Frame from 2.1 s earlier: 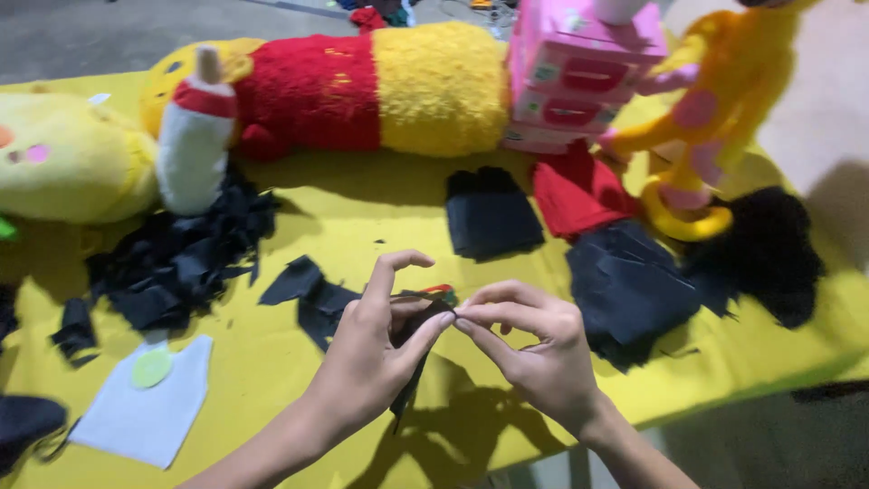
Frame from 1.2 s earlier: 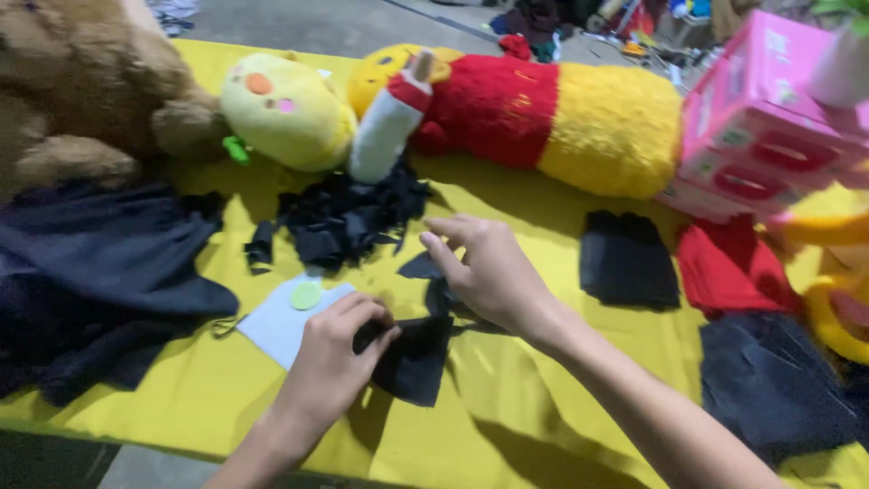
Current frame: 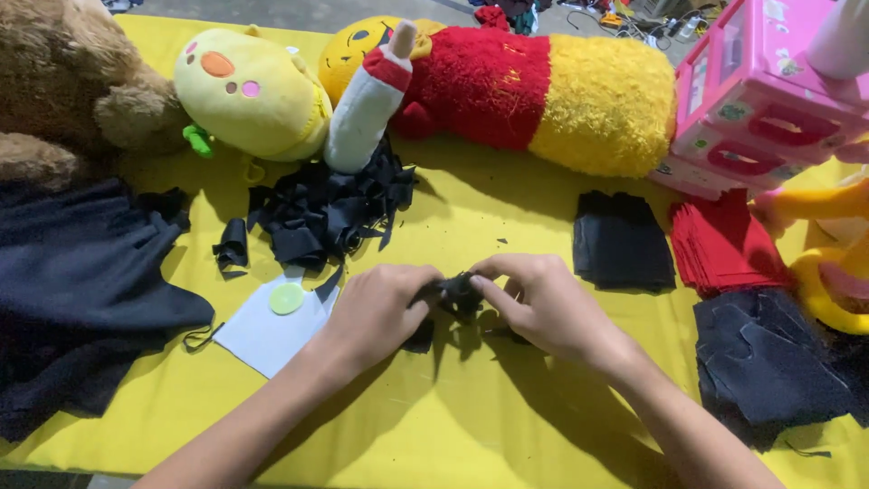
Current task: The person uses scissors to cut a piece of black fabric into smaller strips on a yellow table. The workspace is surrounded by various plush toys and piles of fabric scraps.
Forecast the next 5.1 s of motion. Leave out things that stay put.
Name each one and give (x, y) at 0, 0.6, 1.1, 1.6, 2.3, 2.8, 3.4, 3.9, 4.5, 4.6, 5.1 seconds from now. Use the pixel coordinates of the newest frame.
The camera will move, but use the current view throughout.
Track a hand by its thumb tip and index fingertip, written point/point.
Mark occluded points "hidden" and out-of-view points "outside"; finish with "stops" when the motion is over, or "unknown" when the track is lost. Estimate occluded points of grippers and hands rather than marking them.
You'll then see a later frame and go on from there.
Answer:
black fabric piece: (418, 333) (387, 298) (335, 287) (429, 308) (394, 317) (427, 297) (425, 299) (419, 303) (424, 321) stops
thread snips scissors: (537, 331) (537, 331) (537, 331) (537, 331) (527, 353) (521, 285) (512, 277) (503, 293) (505, 308) (505, 309) (507, 301)
bunch of black fabric offcuts: (458, 295) (384, 265) hidden hidden hidden hidden hidden hidden hidden hidden hidden
left hand: (423, 300)/(439, 281) (378, 292)/(368, 216) (334, 294)/(320, 221) (410, 318)/(398, 228) (402, 287)/(428, 283) (446, 269)/(454, 240) (446, 270)/(451, 259) (440, 277)/(445, 261) (444, 306)/(461, 276) (448, 300)/(465, 254) (442, 290)/(452, 261)
right hand: (483, 283)/(467, 276) (411, 286)/(396, 274) (350, 279)/(341, 247) (463, 295)/(445, 261) (509, 379)/(506, 344) (519, 279)/(514, 284) (512, 279)/(496, 262) (506, 289)/(487, 300) (505, 312)/(509, 334) (505, 310)/(507, 333) (509, 305)/(515, 329)

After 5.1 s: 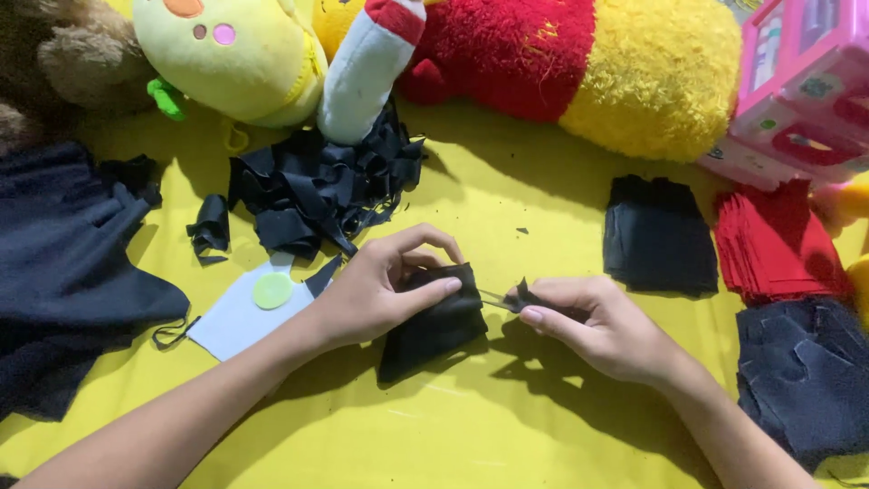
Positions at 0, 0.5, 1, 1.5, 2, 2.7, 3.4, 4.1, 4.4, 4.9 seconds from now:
black fabric piece: (432, 323) (431, 340) stops
thread snips scissors: (524, 302) (526, 314) (516, 311) (511, 310) stops
left hand: (454, 294)/(466, 260) (463, 321)/(476, 283) (465, 321)/(471, 310) stops
right hand: (528, 311)/(534, 339) (524, 323)/(514, 336) (512, 328)/(505, 311) (512, 328)/(504, 313) (510, 330)/(501, 314) stops

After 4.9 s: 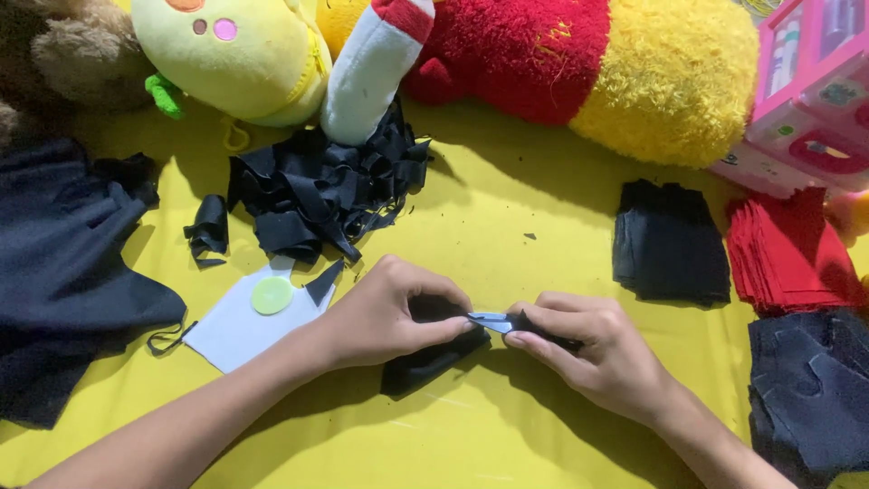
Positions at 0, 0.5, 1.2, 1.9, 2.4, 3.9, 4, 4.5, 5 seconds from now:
black fabric piece: (433, 353) (433, 353) (432, 351) (440, 336) stops
thread snips scissors: (515, 322) (515, 323) (514, 321) (536, 305) (528, 310) (526, 310) stops
left hand: (469, 324)/(472, 320) (469, 324)/(469, 321) (470, 321)/(472, 319) (476, 299)/(480, 293) (476, 304)/(476, 300) (474, 303)/(476, 302) (475, 305)/(477, 302) stops
right hand: (513, 338)/(505, 326) (514, 338)/(505, 326) (510, 336)/(504, 327) (523, 314)/(549, 342) (519, 322)/(529, 340) (514, 323)/(512, 327) (513, 324)/(512, 331) stops

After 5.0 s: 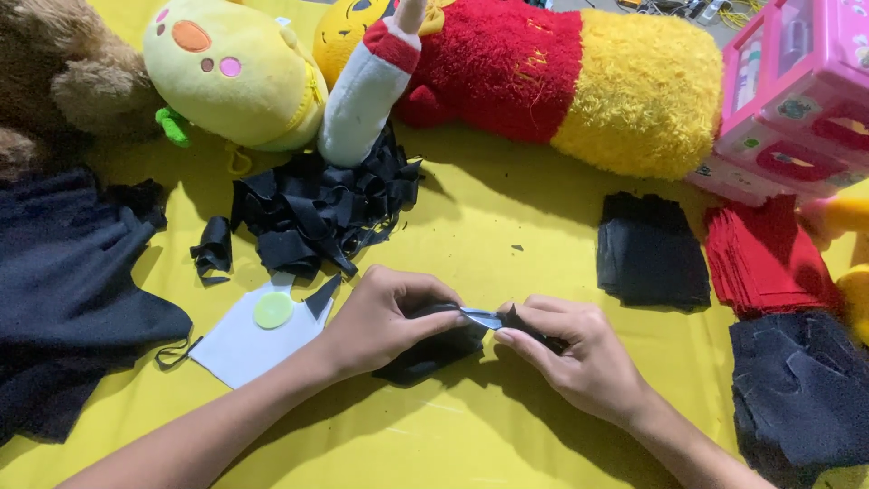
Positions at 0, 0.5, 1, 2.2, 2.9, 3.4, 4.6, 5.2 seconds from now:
black fabric piece: (430, 345) (435, 341) (441, 332) (443, 335) (442, 338) (443, 337) (447, 340) (451, 332)
right hand: (500, 333)/(500, 341) (506, 323)/(519, 340) (505, 324)/(530, 348) (501, 329)/(506, 338) (502, 331)/(514, 347) (501, 330)/(509, 343) (496, 329)/(505, 342) (506, 319)/(527, 342)

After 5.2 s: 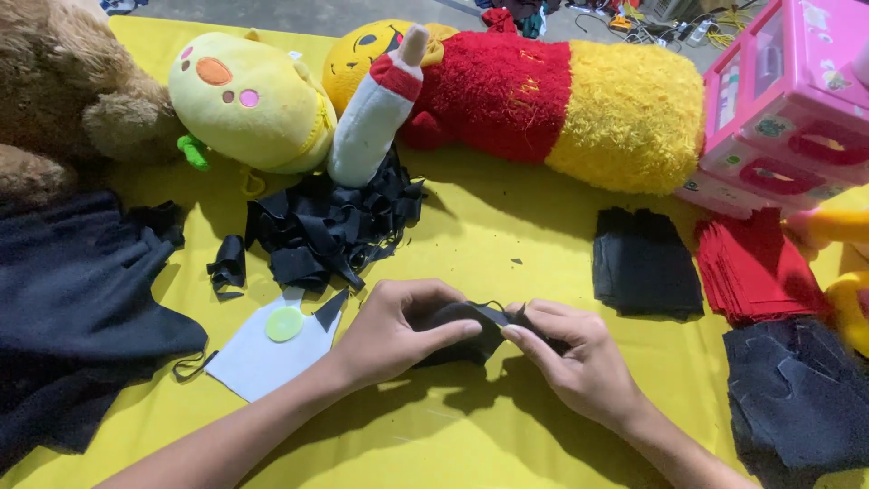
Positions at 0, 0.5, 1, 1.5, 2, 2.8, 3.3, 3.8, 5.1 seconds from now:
thread snips scissors: (516, 323) (520, 325) (517, 326) (513, 328) (513, 327) (514, 326) (517, 326) (515, 325) (528, 301)
right hand: (507, 329)/(527, 350) (507, 333)/(527, 354) (504, 334)/(522, 353) (501, 336)/(517, 353) (502, 334)/(512, 348) (503, 334)/(518, 354) (505, 333)/(523, 353) (503, 334)/(518, 355) (516, 316)/(526, 322)

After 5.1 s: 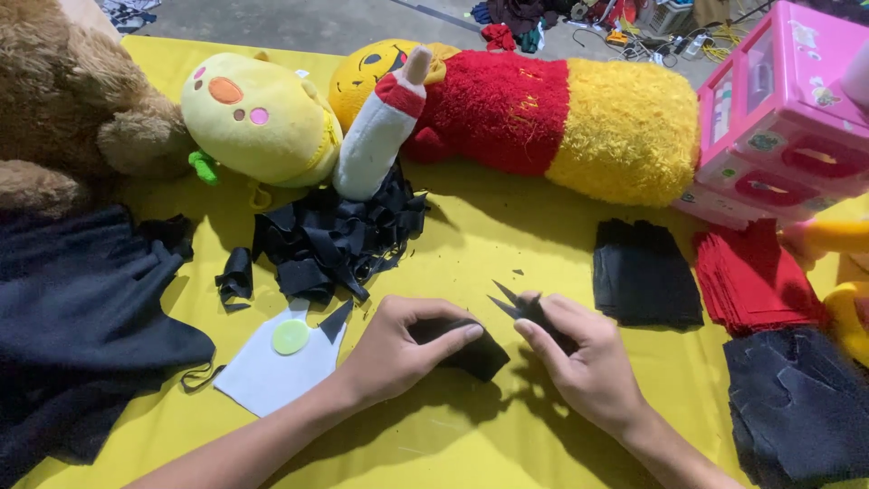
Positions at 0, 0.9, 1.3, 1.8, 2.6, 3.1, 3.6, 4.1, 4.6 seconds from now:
black fabric piece: (466, 349) (690, 458) (717, 404) (663, 291) (672, 368) (655, 363) (682, 367) (739, 445) (502, 458)
left hand: (480, 334)/(483, 334) (702, 421)/(705, 411) (702, 370)/(701, 350) (628, 295)/(637, 295) (669, 365)/(646, 345) (637, 336)/(642, 293) (668, 373)/(658, 284) (710, 437)/(691, 428) (470, 412)/(486, 374)
right hand: (519, 327)/(529, 333) (725, 450)/(715, 424) (778, 384)/(738, 367) (708, 312)/(684, 300) (711, 419)/(701, 390) (696, 342)/(701, 331) (742, 354)/(732, 325) (758, 422)/(715, 398) (592, 396)/(581, 395)

